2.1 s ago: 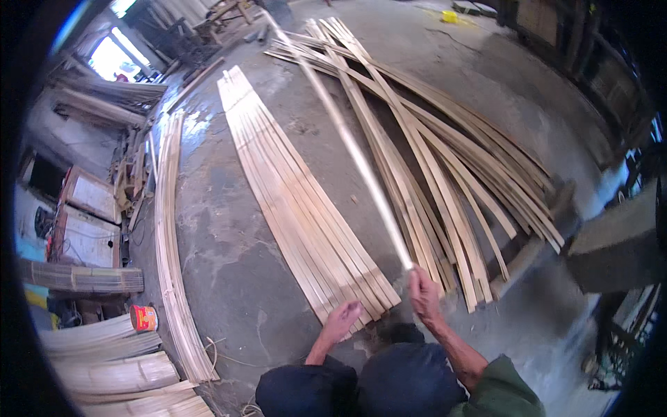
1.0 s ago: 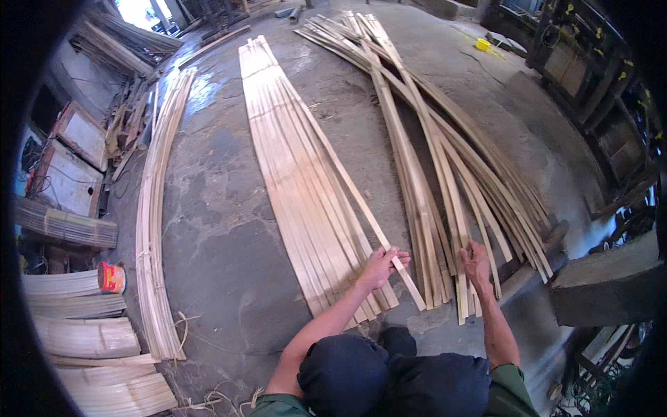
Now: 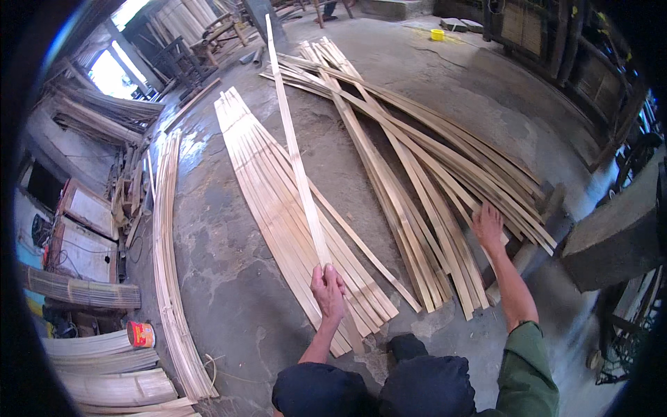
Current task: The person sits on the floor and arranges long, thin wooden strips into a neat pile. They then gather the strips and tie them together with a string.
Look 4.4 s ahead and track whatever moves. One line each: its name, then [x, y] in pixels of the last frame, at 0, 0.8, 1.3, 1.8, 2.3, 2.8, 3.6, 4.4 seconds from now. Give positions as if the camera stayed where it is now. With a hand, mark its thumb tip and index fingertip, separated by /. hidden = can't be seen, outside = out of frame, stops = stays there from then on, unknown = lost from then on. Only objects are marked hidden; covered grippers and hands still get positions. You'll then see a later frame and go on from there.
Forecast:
long pale bamboo strip: [321, 198] [321, 198] [321, 198] [321, 198] [321, 198] [321, 198] [303, 192] [331, 140]
long pale bamboo strip: [297, 167] [283, 211] [282, 208] [277, 207] [308, 165] [423, 127] hidden hidden
long pale bamboo strip: [417, 143] [419, 136] [396, 148] [404, 151] hidden hidden hidden hidden
left hand: [330, 266]/[335, 273] [322, 293]/[330, 297] [325, 290]/[332, 295] [322, 288]/[329, 291] [371, 257]/[376, 260] [389, 304]/[390, 297] [353, 361]/[353, 354] [354, 359]/[354, 351]
right hand: [474, 216]/[485, 203] [481, 241]/[486, 230] [458, 252]/[466, 237] [465, 252]/[471, 240] [394, 287]/[393, 271] [501, 211]/[506, 200] [389, 278]/[389, 262] [415, 244]/[421, 230]

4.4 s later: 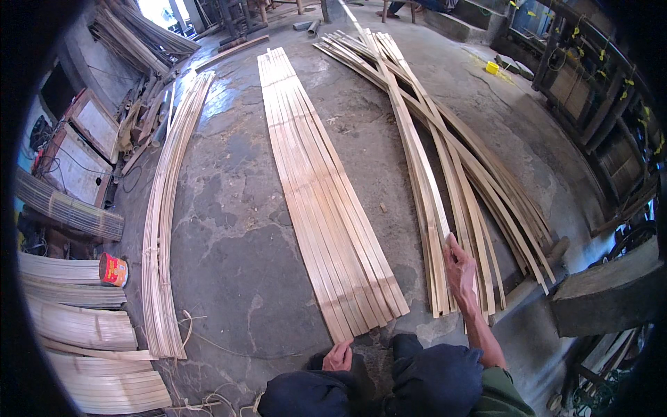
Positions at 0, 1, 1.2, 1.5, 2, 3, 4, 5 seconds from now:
long pale bamboo strip: [342, 172] [347, 164] [376, 151] [443, 146] [472, 143] hidden hidden hidden
long pale bamboo strip: hidden hidden [332, 168] [332, 168] [332, 168] [340, 174] [455, 164] hidden
long pale bamboo strip: hidden hidden hidden hidden hidden hidden [327, 175] [418, 144]
right hand: [446, 249]/[452, 238] [395, 277]/[397, 276] [426, 254]/[426, 257] [488, 230]/[493, 221] [520, 210]/[523, 203] [384, 279]/[390, 275] [474, 266]/[481, 256] [441, 251]/[441, 246]

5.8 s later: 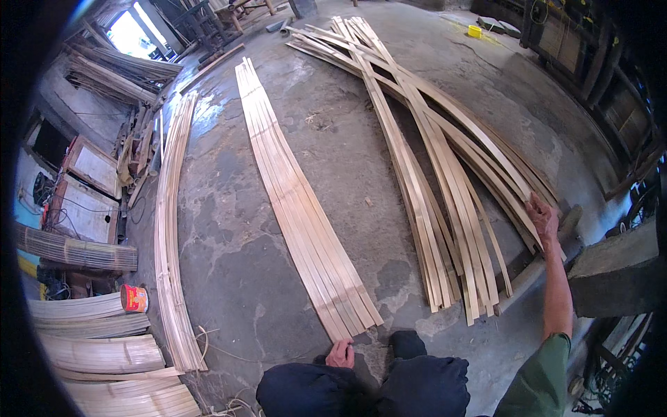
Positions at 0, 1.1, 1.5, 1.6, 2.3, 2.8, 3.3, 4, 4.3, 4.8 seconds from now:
long pale bamboo strip: [302, 177] [298, 182] [330, 154] [372, 142] [394, 130] [393, 131] [387, 135] hidden hidden hidden
long pale bamboo strip: hidden hidden [291, 189] [291, 189] [291, 189] [291, 189] [291, 189] [303, 176] [370, 136] [434, 117]
left hand: [350, 346]/[350, 342] [347, 316]/[337, 301] [349, 317]/[339, 301] [350, 317]/[340, 301] [349, 317]/[339, 302] [350, 318]/[339, 302] [349, 317]/[339, 301] [352, 316]/[341, 301] [349, 317]/[338, 302] [345, 318]/[335, 302]
right hand: [527, 205]/[532, 193] [362, 287]/[368, 276] [388, 259]/[388, 260] [405, 250]/[408, 243] [430, 238]/[440, 223] [433, 246]/[443, 232] [416, 258]/[420, 246] [378, 269]/[381, 268] [426, 245]/[431, 241] [500, 217]/[506, 206]

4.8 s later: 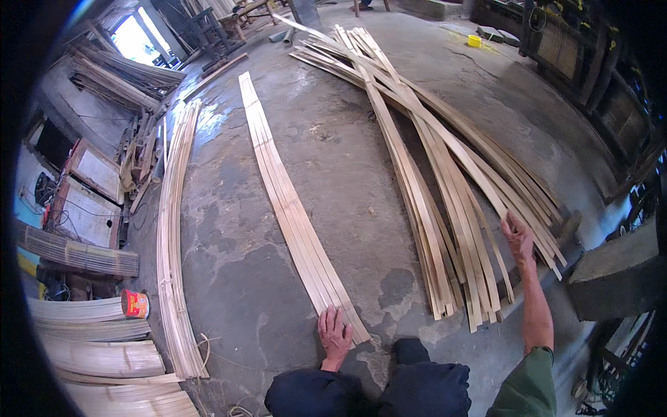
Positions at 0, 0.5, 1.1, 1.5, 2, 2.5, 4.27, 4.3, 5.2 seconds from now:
long pale bamboo strip: [438, 127] [461, 133] [463, 128] [454, 119] [460, 116] hidden hidden hidden hidden
long pale bamboo strip: [294, 194] [294, 194] [294, 194] [294, 194] [294, 194] [294, 194] [440, 154] [439, 155] hidden
right hand: [503, 224]/[508, 213] [528, 210]/[534, 200] [530, 215]/[536, 206] [526, 206]/[531, 197] [541, 188]/[546, 182] [465, 223]/[465, 219] [477, 247]/[482, 238] [477, 248]/[483, 237] [355, 298]/[356, 298]

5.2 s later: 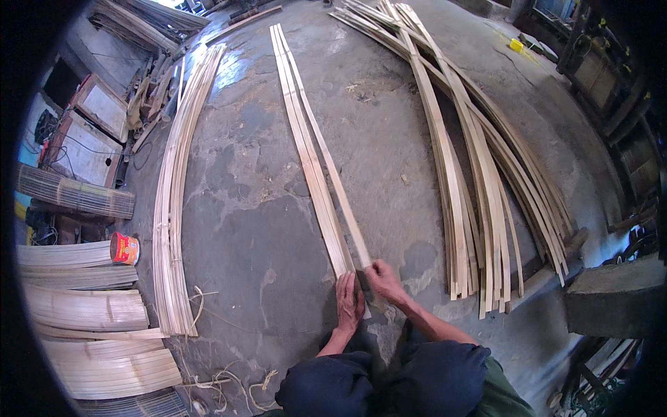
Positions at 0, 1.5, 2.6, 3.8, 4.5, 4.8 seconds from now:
long pale bamboo strip: [325, 153] [475, 141] hidden hidden hidden hidden
long pale bamboo strip: [312, 156] [313, 163] [477, 96] [441, 134] hidden hidden
long pale bamboo strip: [304, 158] [305, 165] [305, 159] [304, 161] [345, 160] [477, 102]
left hand: [361, 291]/[352, 274] [340, 284]/[328, 270] [346, 279]/[339, 271] [341, 280]/[335, 272] [387, 287]/[388, 277] [373, 298]/[374, 292]
right hand: [369, 266]/[369, 266] [501, 221]/[502, 213] [469, 223]/[480, 203] [454, 230]/[459, 221] [406, 269]/[409, 259] [489, 224]/[498, 208]

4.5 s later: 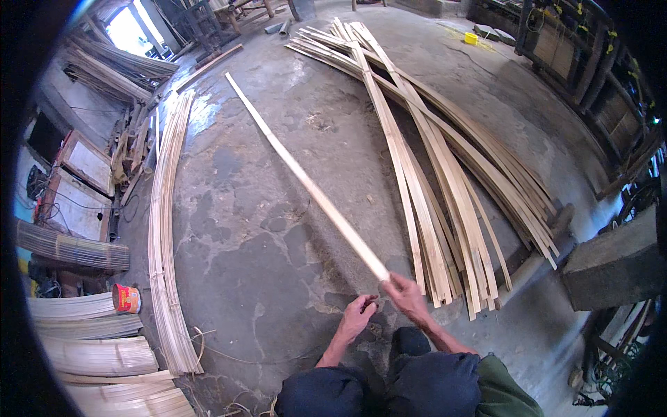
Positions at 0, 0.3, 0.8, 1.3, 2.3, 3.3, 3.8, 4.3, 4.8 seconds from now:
long pale bamboo strip: [313, 190] [430, 107] [460, 115] [467, 131] hidden hidden hidden hidden hidden
bundle of bamboo strips: hidden hidden hidden hidden hidden [211, 231] [246, 209] [281, 210] [285, 197]
left hand: [374, 304]/[374, 294] [362, 316]/[363, 310] [379, 347]/[381, 332] [381, 367]/[386, 352] [350, 368]/[350, 355] [273, 316]/[265, 319] [320, 304]/[318, 297] [292, 261]/[325, 244] [347, 252]/[365, 256]
right hand: [389, 284]/[391, 273] [461, 226]/[469, 208] [513, 188]/[518, 176] [521, 196]/[526, 183] [516, 193]/[519, 183] [367, 241]/[365, 243] [318, 289]/[327, 290] [432, 325]/[435, 322] [411, 309]/[414, 306]

